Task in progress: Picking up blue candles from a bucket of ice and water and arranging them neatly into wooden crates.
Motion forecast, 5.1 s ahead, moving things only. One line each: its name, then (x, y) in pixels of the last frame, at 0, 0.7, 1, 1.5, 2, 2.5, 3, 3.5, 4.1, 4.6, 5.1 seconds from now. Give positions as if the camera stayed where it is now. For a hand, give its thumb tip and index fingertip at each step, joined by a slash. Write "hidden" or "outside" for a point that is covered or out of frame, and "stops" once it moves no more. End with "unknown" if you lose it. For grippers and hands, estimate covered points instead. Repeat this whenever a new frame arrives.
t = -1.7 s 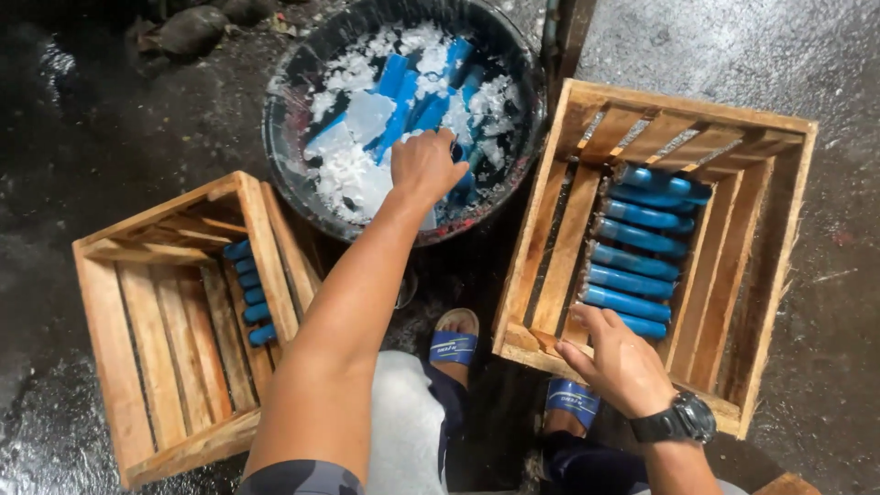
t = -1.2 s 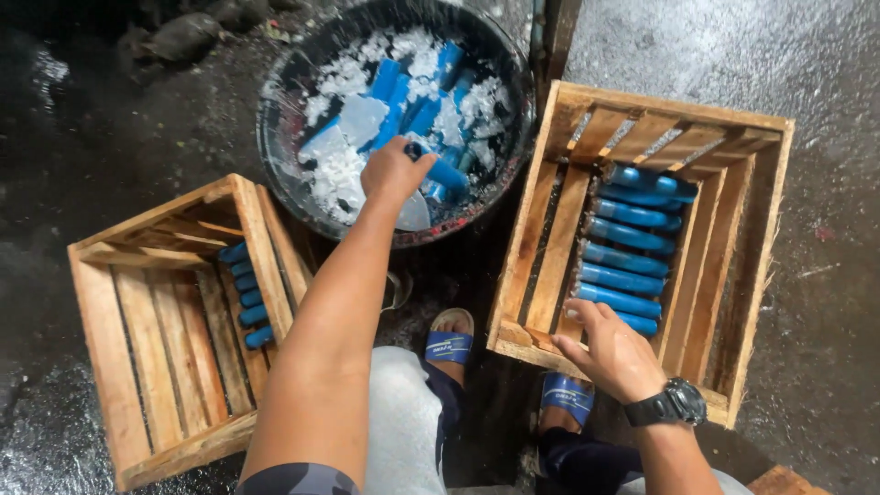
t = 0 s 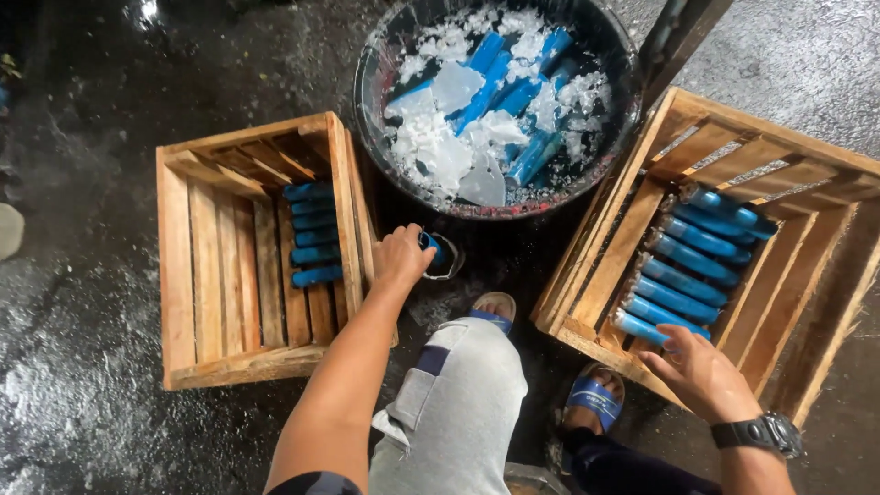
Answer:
blue cylindrical candle tube: (432, 247) (403, 247) (393, 251) (386, 255) (478, 186) (556, 148) (536, 150) (467, 144) (418, 245) (429, 250) (405, 247)
left hand: (434, 247)/(416, 231) (399, 241)/(375, 230) (372, 247)/(350, 242) (364, 254)/(335, 245) (475, 191)/(451, 170) (564, 150)/(547, 128) (533, 130)/(506, 132) (432, 131)/(421, 138) (415, 241)/(395, 218) (431, 246)/(414, 233) (399, 237)/(377, 227)
right hand: (642, 356)/(658, 328) (638, 357)/(656, 328) (642, 362)/(659, 333) (644, 361)/(661, 333) (646, 354)/(660, 323) (655, 337)/(668, 307) (662, 331)/(676, 300) (661, 343)/(679, 316) (648, 356)/(666, 331) stops

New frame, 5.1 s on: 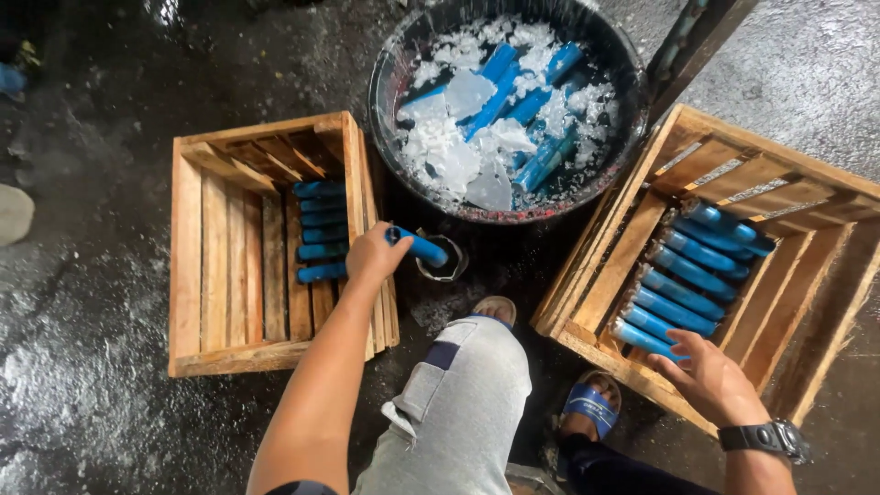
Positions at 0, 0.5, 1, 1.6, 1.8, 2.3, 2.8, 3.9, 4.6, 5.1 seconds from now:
blue cylindrical candle tube: (417, 246) (392, 245) (429, 215) (569, 145) (568, 161) (527, 150) (534, 138) (737, 294) (719, 246) (723, 243)
left hand: (411, 236)/(389, 226) (358, 240)/(337, 237) (418, 210)/(392, 191) (567, 151)/(554, 130) (570, 159)/(554, 141) (499, 139)/(483, 152) (514, 131)/(488, 123) (681, 262)/(665, 223) (679, 255)/(660, 224) (691, 286)/(691, 236)
right hand: (651, 358)/(670, 334) (659, 361)/(678, 333) (660, 354)/(678, 330) (657, 338)/(668, 311) (654, 336)/(665, 308) (658, 336)/(669, 311) (657, 336)/(670, 309) (747, 284)/(742, 299) (734, 248)/(726, 260) (736, 258)/(729, 264)

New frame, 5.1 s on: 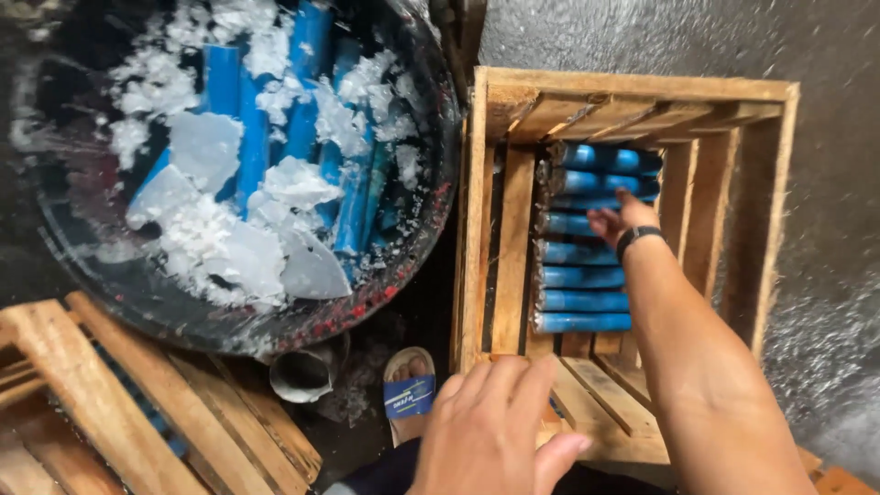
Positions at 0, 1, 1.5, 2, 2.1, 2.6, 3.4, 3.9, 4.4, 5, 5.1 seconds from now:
blue cylindrical candle tube: (156, 488) (156, 488) (206, 444) outside outside outside outside outside (279, 401) (224, 491) outside
left hand: (583, 449)/(554, 365) (128, 444)/(127, 440) (226, 421)/(231, 416) outside outside outside outside (256, 486)/(218, 466) (292, 390)/(263, 376) (232, 463)/(194, 447) (213, 476)/(177, 458)

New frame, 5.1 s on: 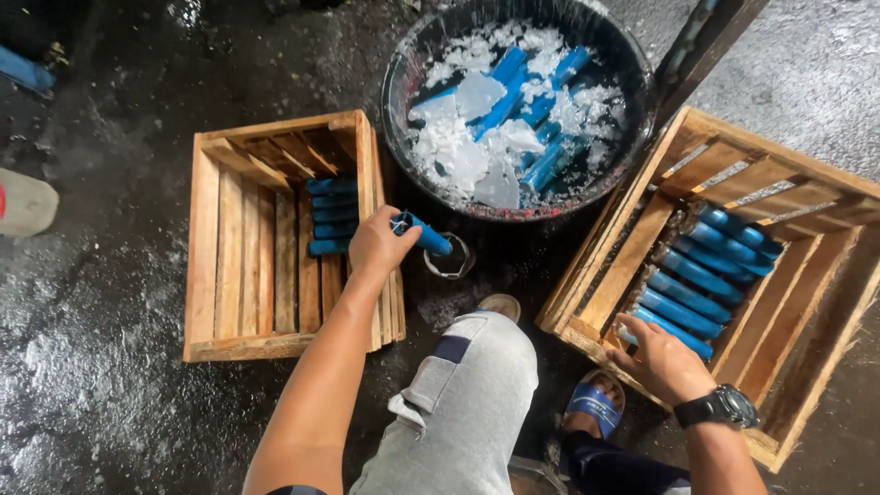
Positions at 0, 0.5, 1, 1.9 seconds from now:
blue cylindrical candle tube: (422, 234) (410, 237) (493, 171) (542, 164)
left hand: (420, 228)/(398, 215) (384, 229)/(368, 229) (491, 168)/(470, 146) (525, 144)/(507, 153)
right hand: (610, 354)/(619, 316) (612, 353)/(619, 316) (611, 348)/(622, 313) (644, 334)/(653, 297)

